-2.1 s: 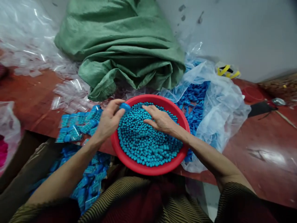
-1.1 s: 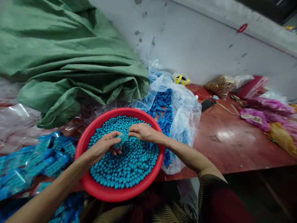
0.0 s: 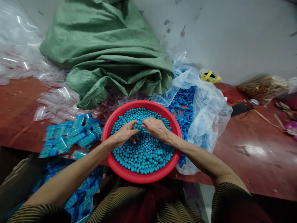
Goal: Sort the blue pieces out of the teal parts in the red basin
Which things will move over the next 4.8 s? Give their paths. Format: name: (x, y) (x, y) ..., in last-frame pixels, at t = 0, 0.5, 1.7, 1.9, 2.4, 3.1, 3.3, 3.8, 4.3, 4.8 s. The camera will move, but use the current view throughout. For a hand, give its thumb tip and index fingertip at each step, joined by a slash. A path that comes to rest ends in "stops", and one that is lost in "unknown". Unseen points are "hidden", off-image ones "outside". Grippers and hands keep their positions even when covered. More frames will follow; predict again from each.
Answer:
clear bottle of teal beads: (136, 129) (135, 126) (135, 128) (137, 127) (136, 128) (135, 129) (136, 130) (139, 132) (97, 121) hidden
blue plastic cap: (141, 123) (144, 119) (139, 124) (142, 123) (137, 122) (137, 124) (139, 124) (121, 121) (102, 117) hidden
left hand: (142, 131)/(141, 124) (140, 128)/(139, 121) (140, 128)/(140, 122) (141, 128)/(140, 120) (141, 126)/(140, 120) (139, 125)/(138, 120) (142, 128)/(140, 122) (146, 122)/(145, 116) (104, 120)/(102, 111) (141, 153)/(143, 148)
right hand: (143, 125)/(144, 125) (147, 120)/(142, 118) (142, 126)/(137, 122) (145, 124)/(139, 122) (144, 126)/(139, 126) (143, 123)/(143, 117) (139, 131)/(137, 116) (133, 136)/(134, 113) (155, 164)/(146, 141) (149, 156)/(148, 150)

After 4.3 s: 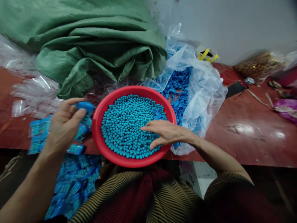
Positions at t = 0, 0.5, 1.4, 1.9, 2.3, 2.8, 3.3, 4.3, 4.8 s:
clear bottle of teal beads: hidden (137, 137) (121, 120) (125, 125) (123, 109) (125, 110) (126, 110) (128, 113) (130, 116)
blue plastic cap: hidden hidden hidden (153, 117) (126, 104) (128, 104) (129, 104) (131, 107) hidden
left hand: (88, 110)/(85, 99) (135, 140)/(137, 136) (125, 122)/(121, 120) (131, 127)/(128, 124) (129, 111)/(128, 109) (129, 109)/(129, 108) (131, 109)/(131, 102) (134, 110)/(131, 105) (134, 104)/(131, 103)
right hand: (149, 149)/(139, 129) (143, 143)/(142, 137) (158, 112)/(147, 111) (156, 118)/(157, 118) (130, 105)/(125, 101) (134, 103)/(132, 103) (132, 103)/(134, 106) (132, 108)/(126, 101) (124, 122)/(123, 98)

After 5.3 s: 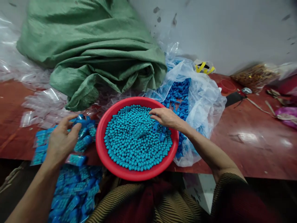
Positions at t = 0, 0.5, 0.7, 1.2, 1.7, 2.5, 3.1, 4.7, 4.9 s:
clear bottle of teal beads: (141, 132) (141, 129) (142, 129) (132, 126) (132, 130) (131, 130) (131, 129) hidden hidden
left hand: (84, 122)/(82, 114) (141, 134)/(139, 126) (141, 135)/(138, 130) (137, 129)/(133, 126) (139, 130)/(136, 124) (137, 126)/(136, 122) (136, 125)/(134, 117) unknown
right hand: (151, 117)/(148, 115) (153, 128)/(154, 128) (153, 128)/(154, 127) (140, 126)/(133, 122) (139, 126)/(137, 126) (141, 129)/(136, 129) (134, 139)/(128, 117) (161, 127)/(155, 129) (161, 139)/(160, 136)

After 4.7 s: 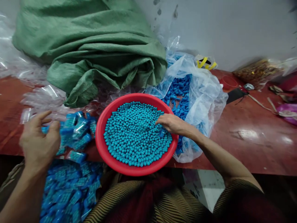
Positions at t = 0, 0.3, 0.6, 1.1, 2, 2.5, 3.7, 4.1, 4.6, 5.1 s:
clear bottle of teal beads: (142, 128) (142, 128) (140, 124) (141, 123) (135, 127) (136, 126) (136, 126) (136, 126) (134, 130) (133, 128)
blue plastic cap: hidden hidden (147, 120) (148, 120) (141, 122) (139, 122) (138, 122) (141, 123) (134, 123) (134, 120)
right hand: (160, 124)/(154, 126) (161, 135)/(160, 133) (149, 124)/(145, 119) (150, 124)/(144, 118) (145, 124)/(141, 121) (143, 124)/(143, 124) (143, 124)/(143, 119) (144, 120)/(142, 115) (132, 140)/(131, 113) (129, 138)/(132, 109)

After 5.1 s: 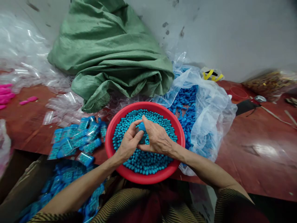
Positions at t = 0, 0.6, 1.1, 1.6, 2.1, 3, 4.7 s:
clear bottle of teal beads: (142, 134) (131, 137) hidden hidden hidden hidden hidden
blue plastic cap: (142, 126) (129, 130) hidden hidden hidden hidden hidden
clear bead bottle with blue cap: hidden hidden hidden hidden hidden (84, 127) (65, 132)
bunch of blue-capped bead bottles: (78, 138) (78, 138) (78, 138) (79, 142) (78, 144) (80, 144) (80, 144)
left hand: (144, 130)/(143, 123) (132, 132)/(132, 127) (57, 144)/(56, 138) (91, 127)/(93, 124) (88, 132)/(83, 135) (84, 134)/(85, 133) (81, 140)/(67, 133)
right hand: (136, 143)/(142, 117) (130, 149)/(125, 123) (99, 143)/(87, 130) unknown

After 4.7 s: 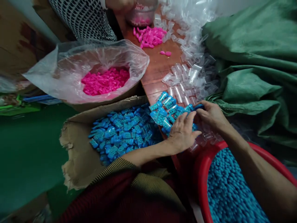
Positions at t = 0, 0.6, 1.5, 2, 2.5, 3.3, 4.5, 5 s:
clear bead bottle with blue cap: (195, 110) (201, 122) (204, 129) (212, 109) (223, 103) hidden hidden hidden
left hand: (198, 129)/(195, 112) (203, 127)/(204, 120) (208, 132)/(208, 131) (221, 99)/(226, 104) (245, 84)/(244, 90) (150, 113)/(148, 107) (185, 134)/(185, 129) (175, 134)/(180, 128)

